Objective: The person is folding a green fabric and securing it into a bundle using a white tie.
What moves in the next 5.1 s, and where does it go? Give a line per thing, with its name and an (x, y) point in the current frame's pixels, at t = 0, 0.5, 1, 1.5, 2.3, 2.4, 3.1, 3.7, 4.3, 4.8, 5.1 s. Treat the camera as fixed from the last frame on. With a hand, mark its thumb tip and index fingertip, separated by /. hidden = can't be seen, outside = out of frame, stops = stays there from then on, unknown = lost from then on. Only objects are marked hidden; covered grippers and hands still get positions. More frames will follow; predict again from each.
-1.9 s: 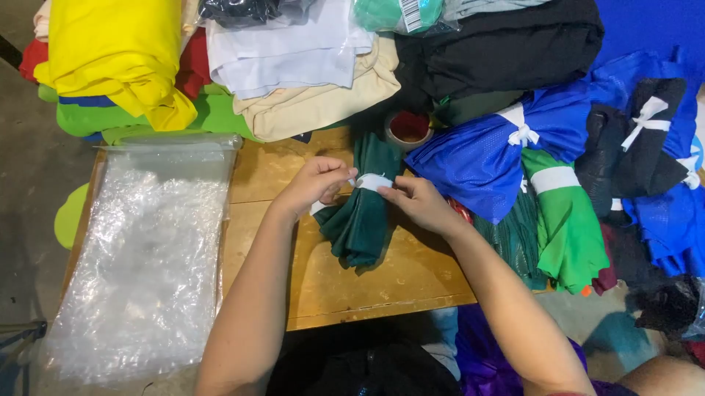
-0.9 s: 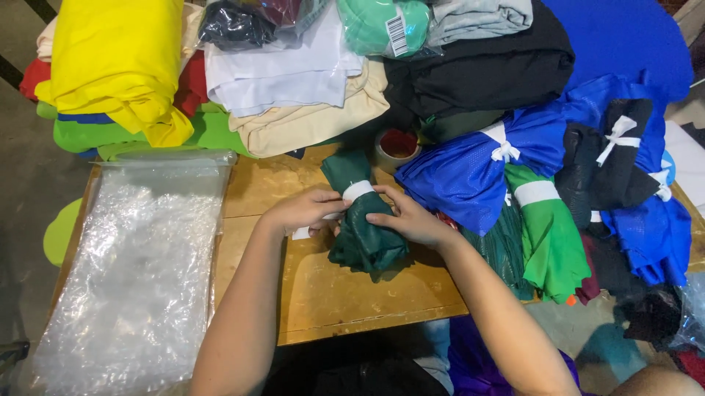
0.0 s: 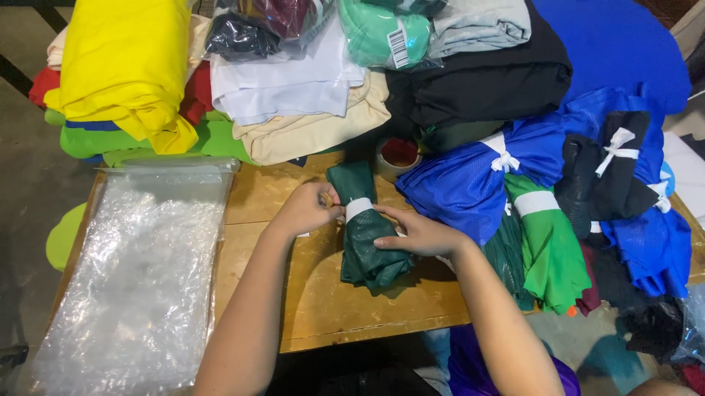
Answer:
dark green fabric bundle: (366, 224) (368, 224) (374, 223) (368, 220) (374, 234) (374, 235) (373, 235) (370, 243) (347, 235) (339, 236) (338, 234)
white fabric tie: (358, 207) (366, 205) (371, 205) (365, 204) (374, 202) (369, 201) (384, 200) (408, 201) (382, 197) (378, 201) (366, 188)
left hand: (343, 211)/(340, 208) (347, 199)/(349, 196) (352, 214)/(352, 206) (336, 214)/(333, 206) (387, 202)/(390, 183) (383, 197)/(385, 177) (377, 204)/(384, 185) (387, 212)/(393, 207) (358, 197)/(361, 199) (349, 191)/(351, 192) (347, 192)/(350, 198)
right hand: (373, 241)/(366, 208) (388, 214)/(380, 207) (391, 212)/(384, 200) (399, 208)/(390, 197) (378, 211)/(380, 214) (374, 213)/(379, 217) (387, 197)/(380, 202) (399, 185)/(402, 199) (386, 205)/(387, 189) (391, 197)/(366, 176) (373, 176)/(370, 166)

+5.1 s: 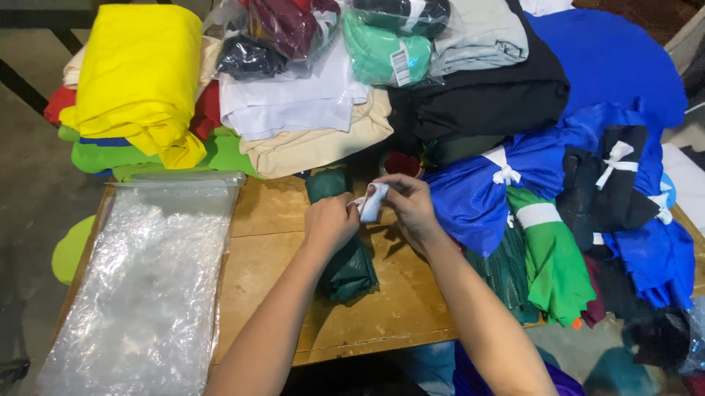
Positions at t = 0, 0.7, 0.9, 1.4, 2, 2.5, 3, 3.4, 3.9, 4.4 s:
white fabric tie: (370, 202) (376, 209) (378, 195) (375, 201) (368, 201) (375, 200) (365, 199) (356, 210) stops
left hand: (351, 206)/(354, 212) (355, 193)/(365, 192) (364, 196)/(376, 187) (368, 201)/(372, 187) (370, 206)/(361, 166) (373, 201)/(375, 189) (360, 199)/(372, 190) (355, 192)/(360, 183) (326, 180)/(330, 175) (331, 182)/(337, 175)
right hand: (377, 191)/(374, 180) (402, 177)/(393, 182) (389, 185)/(385, 194) (380, 192)/(369, 195) (376, 190)/(365, 190) (377, 188)/(367, 189) (368, 199)/(365, 204) (369, 201)/(369, 207) (371, 195)/(371, 210) (382, 184)/(373, 193)

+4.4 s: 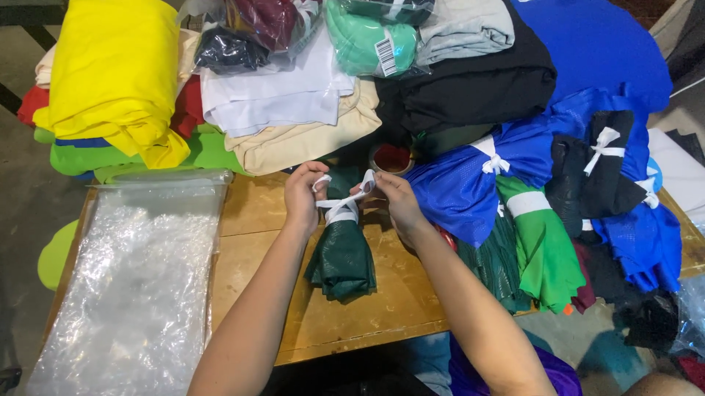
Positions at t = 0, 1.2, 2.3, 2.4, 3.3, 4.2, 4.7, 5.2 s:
dark green fabric bundle: (342, 236) (345, 220) (344, 220) (345, 220) (350, 218) (350, 217) (353, 216) (355, 210)
white fabric tie: (343, 205) (346, 200) (344, 201) (346, 201) (347, 199) (351, 198) (355, 198) (353, 191)
left hand: (321, 175)/(326, 169) (316, 184)/(325, 186) (338, 205)/(335, 200) (338, 204)/(334, 200) (344, 194)/(341, 193) (344, 196)/(328, 213) (348, 192)/(339, 214) (347, 188)/(341, 204)
right hand: (372, 176)/(363, 185) (394, 168)/(392, 170) (356, 202)/(352, 197) (357, 201)/(354, 199) (357, 197)/(354, 194) (364, 196)/(361, 193) (361, 193)/(364, 202) (359, 191)/(367, 186)

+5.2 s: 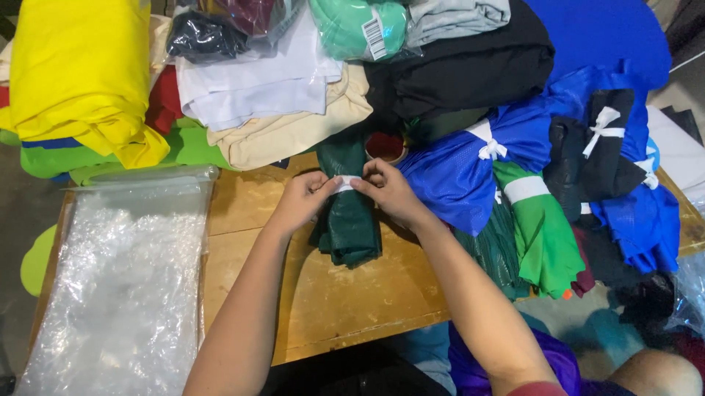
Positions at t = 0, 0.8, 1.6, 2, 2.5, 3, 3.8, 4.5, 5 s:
dark green fabric bundle: (348, 202) (363, 202) (345, 193) (345, 204) (347, 218) (345, 219) (346, 221) (346, 222) (344, 227)
white fabric tie: (346, 183) (329, 194) (335, 182) (343, 189) (341, 200) (345, 200) (356, 187) (345, 180) (351, 193)
left hand: (339, 180)/(333, 197) (343, 203)/(351, 199) (341, 183)/(327, 145) (340, 191)/(336, 192) (328, 186)/(322, 181) (340, 191)/(344, 180) (348, 180)/(348, 175) (360, 184)/(350, 165) (359, 196)/(358, 187)
right hand: (351, 182)/(360, 176) (357, 187)/(350, 169) (359, 194)/(362, 160) (357, 195)/(362, 175) (361, 200)/(359, 185) (366, 205)/(348, 184) (362, 181)/(354, 177) (360, 165)/(359, 181) (370, 173)/(366, 182)

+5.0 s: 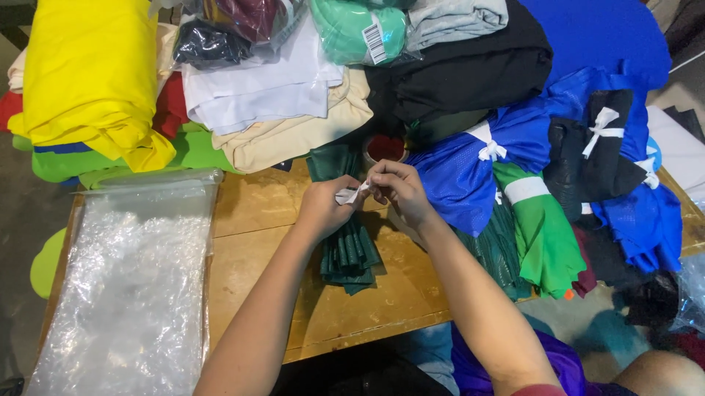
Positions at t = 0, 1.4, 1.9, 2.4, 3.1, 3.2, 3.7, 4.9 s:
dark green fabric bundle: (346, 228) (342, 232) (342, 229) (347, 229) (346, 228) (344, 227) (345, 236) (372, 219)
white fabric tie: (352, 194) (357, 199) (350, 190) (343, 187) (340, 185) (338, 188) (341, 187) (357, 180)
left hand: (360, 197)/(359, 188) (354, 195)/(353, 195) (352, 189)/(354, 190) (352, 182)/(359, 176) (334, 166)/(339, 151) (338, 168)/(344, 157) (351, 173)/(361, 164) (354, 184)/(361, 191)
right hand: (371, 174)/(367, 183) (364, 201)/(359, 204) (358, 187)/(356, 179) (354, 199)/(345, 182) (343, 198)/(339, 198) (342, 201)/(336, 197) (331, 210)/(329, 209) (366, 163)/(374, 166)

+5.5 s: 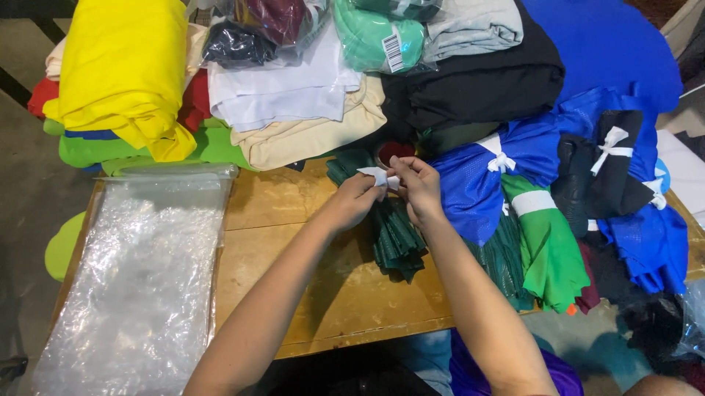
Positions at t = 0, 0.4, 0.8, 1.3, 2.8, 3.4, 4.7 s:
dark green fabric bundle: (386, 218) (380, 221) (375, 221) (373, 219) (352, 234) (357, 235) (363, 234)
white fabric tie: (378, 177) (369, 179) (360, 177) (351, 177) (372, 191) (376, 205) (370, 189)
left hand: (382, 185)/(383, 200) (376, 186)/(380, 200) (373, 182)/(375, 202) (365, 177)/(367, 189) (367, 191)/(375, 182) (361, 196)/(368, 192) (367, 183)/(383, 165)
right hand: (392, 158)/(393, 166) (385, 172)/(383, 159) (382, 179)/(390, 150) (364, 186)/(365, 168) (381, 170)/(374, 173) (400, 165)/(393, 167) (354, 199)/(352, 195)

